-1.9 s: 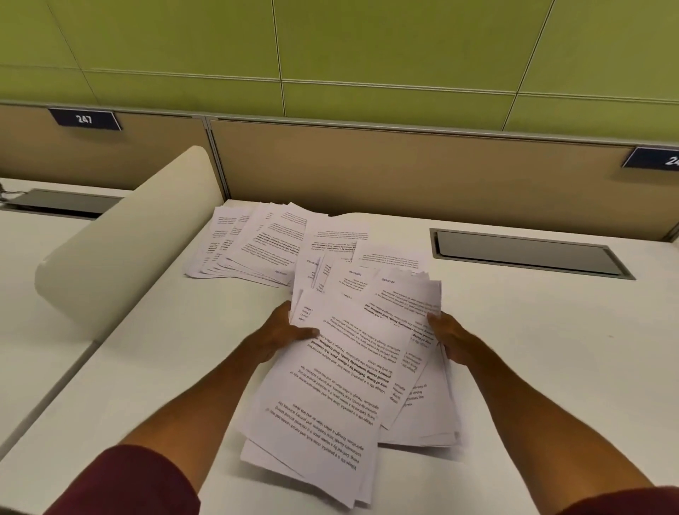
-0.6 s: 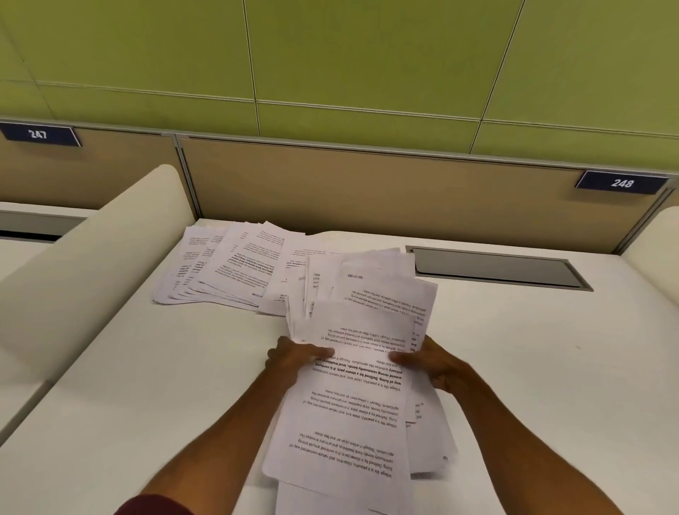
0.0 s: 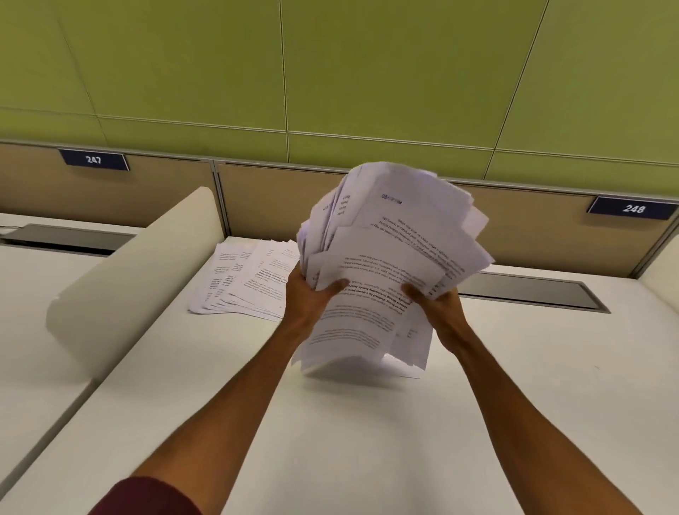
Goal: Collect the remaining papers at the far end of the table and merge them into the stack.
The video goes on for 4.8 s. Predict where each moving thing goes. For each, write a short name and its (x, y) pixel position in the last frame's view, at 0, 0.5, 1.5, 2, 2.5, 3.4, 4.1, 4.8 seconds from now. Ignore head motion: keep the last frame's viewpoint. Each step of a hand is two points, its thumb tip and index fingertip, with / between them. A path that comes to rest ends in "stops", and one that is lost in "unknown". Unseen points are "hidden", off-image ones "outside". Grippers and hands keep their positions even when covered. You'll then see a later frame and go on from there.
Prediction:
thick stack of printed papers: (377, 271) (380, 294) (381, 294) (345, 350) (275, 367) (252, 369) (251, 369) (263, 367)
pair of loose printed sheets: (352, 269) (352, 269) (352, 269) (352, 269) (352, 269) (296, 286) (295, 282) (295, 230)
left hand: (349, 279)/(324, 261) (354, 273)/(328, 266) (357, 291)/(341, 284) (313, 335)/(308, 333) (242, 351)/(239, 349) (165, 311)/(199, 344) (175, 317)/(203, 345) (188, 315)/(215, 343)
right hand: (402, 290)/(408, 274) (430, 268)/(424, 261) (433, 273)/(417, 250) (365, 314)/(362, 306) (317, 319)/(325, 314) (329, 317)/(360, 308) (338, 306)/(344, 299) (343, 261)/(344, 259)

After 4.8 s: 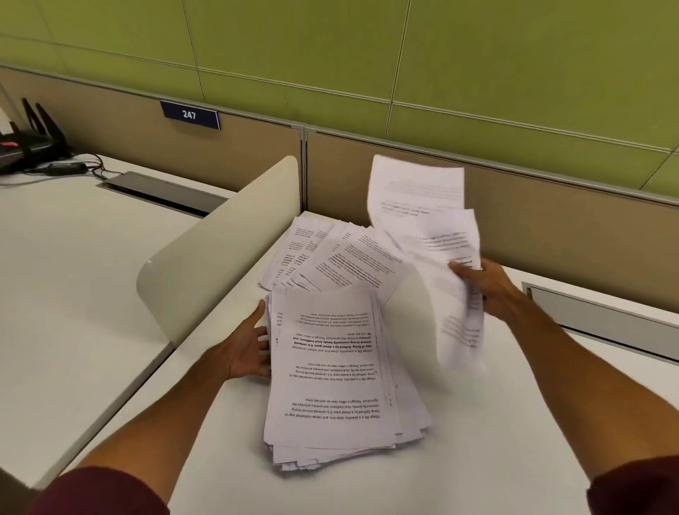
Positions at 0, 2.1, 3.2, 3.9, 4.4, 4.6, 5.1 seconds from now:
thick stack of printed papers: (334, 372) (304, 392) (303, 383) (315, 388) (325, 395) (328, 388) (339, 367)
pair of loose printed sheets: (437, 250) (344, 351) (341, 342) (343, 360) (373, 418) (375, 422) (366, 427)
small fanned pile of printed papers: (337, 258) (326, 246) (321, 237) (363, 182) (345, 329) stops
left hand: (266, 301)/(288, 333) (291, 315)/(291, 327) (288, 314)/(289, 326) (281, 308)/(293, 329) (251, 302)/(285, 325) (268, 308)/(288, 333) (312, 343)/(305, 323)
right hand: (444, 271)/(443, 267) (361, 271)/(363, 271) (341, 275)/(345, 278) (392, 213)/(393, 210) (380, 325)/(387, 308) (380, 340)/(387, 317) (371, 338)/(375, 330)

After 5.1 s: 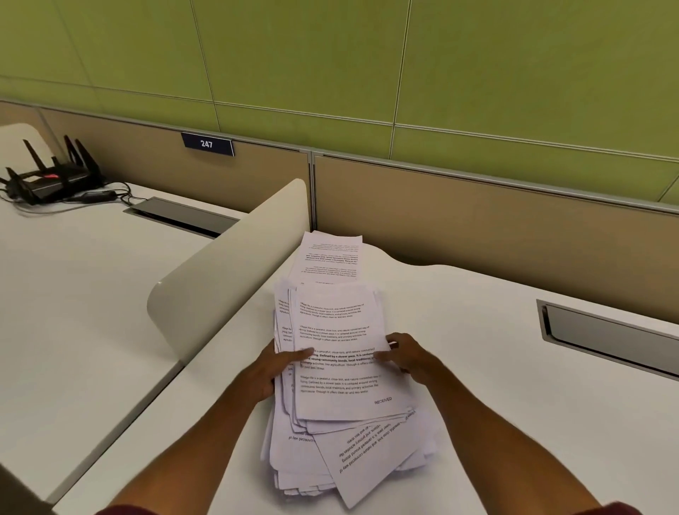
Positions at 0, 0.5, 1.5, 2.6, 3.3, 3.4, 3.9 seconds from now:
thick stack of printed papers: (342, 388) (369, 304) (399, 257) (403, 277) (402, 283) (399, 288) (417, 315)
pair of loose printed sheets: (366, 451) (375, 396) hidden hidden hidden hidden hidden
small fanned pile of printed papers: (342, 350) (377, 288) hidden hidden hidden hidden hidden
left hand: (313, 363)/(308, 343) (337, 306)/(331, 284) (376, 263)/(353, 247) (373, 277)/(366, 253) (379, 289)/(370, 265) (383, 288)/(369, 268) (398, 293)/(383, 277)
right hand: (374, 358)/(379, 349) (396, 302)/(398, 283) (431, 263)/(442, 250) (372, 239)/(375, 199) (422, 291)/(444, 255) (418, 291)/(431, 263) (435, 292)/(436, 287)

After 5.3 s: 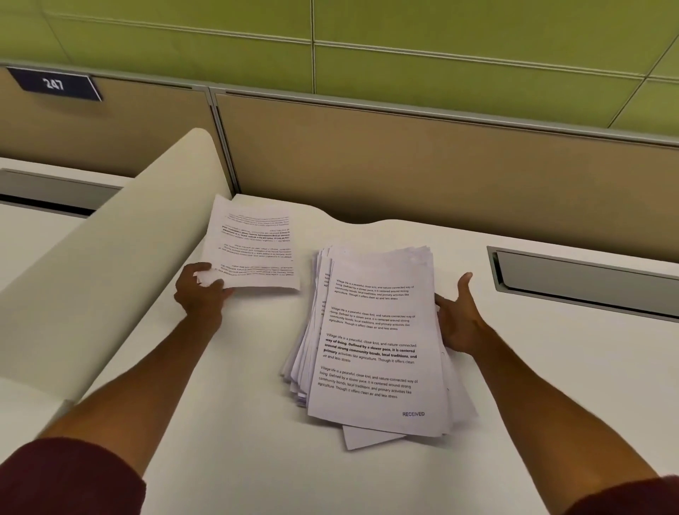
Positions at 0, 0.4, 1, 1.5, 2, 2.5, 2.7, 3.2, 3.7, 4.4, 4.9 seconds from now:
thick stack of printed papers: (373, 342) (373, 351) (378, 345) (392, 354) (442, 256) (475, 265) (482, 267) (467, 263) (464, 274) (430, 424) (339, 509)
single printed sheet: (251, 246) (348, 272) (424, 361) (444, 365) (583, 309) (629, 308) (631, 303) (574, 293) (540, 297) (492, 477) outside
left hand: (223, 286)/(212, 267) (289, 310)/(276, 290) (328, 331)/(301, 316) (368, 365)/(317, 338) (394, 264)/(378, 243) (445, 238)/(390, 215) (444, 238)/(421, 217) (431, 253)/(391, 231) (422, 286)/(400, 258) (331, 360)/(366, 387) (216, 491)/(264, 494)
right hand: (469, 274)/(412, 293) (485, 281)/(423, 302) (445, 283)/(419, 307) (422, 340)/(415, 322) (484, 271)/(484, 256) (517, 253)/(524, 232) (515, 245)/(525, 228) (513, 254)/(530, 239) (500, 278)/(505, 257) (505, 319)/(450, 350) (370, 431)/(352, 408)

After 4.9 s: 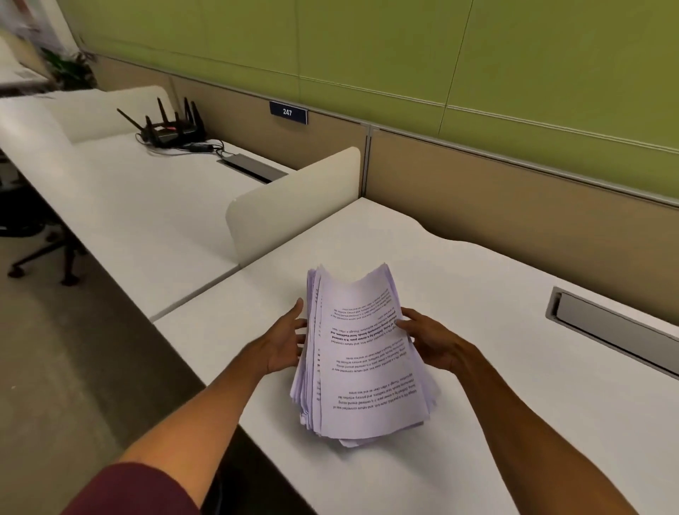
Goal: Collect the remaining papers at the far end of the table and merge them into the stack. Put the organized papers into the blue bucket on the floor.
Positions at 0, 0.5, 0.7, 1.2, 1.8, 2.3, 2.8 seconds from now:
thick stack of printed papers: (359, 356) (219, 383) (143, 419) (85, 510) outside outside outside
single printed sheet: (364, 356) (224, 382) (149, 417) (90, 507) outside outside outside
left hand: (305, 302)/(322, 327) (151, 395)/(165, 370) (67, 440)/(84, 413) outside outside outside outside
right hand: (393, 324)/(387, 317) (257, 350)/(250, 331) (179, 377)/(173, 357) (99, 464)/(82, 465) (162, 501)/(164, 503) (184, 497)/(185, 501) outside/(173, 495)

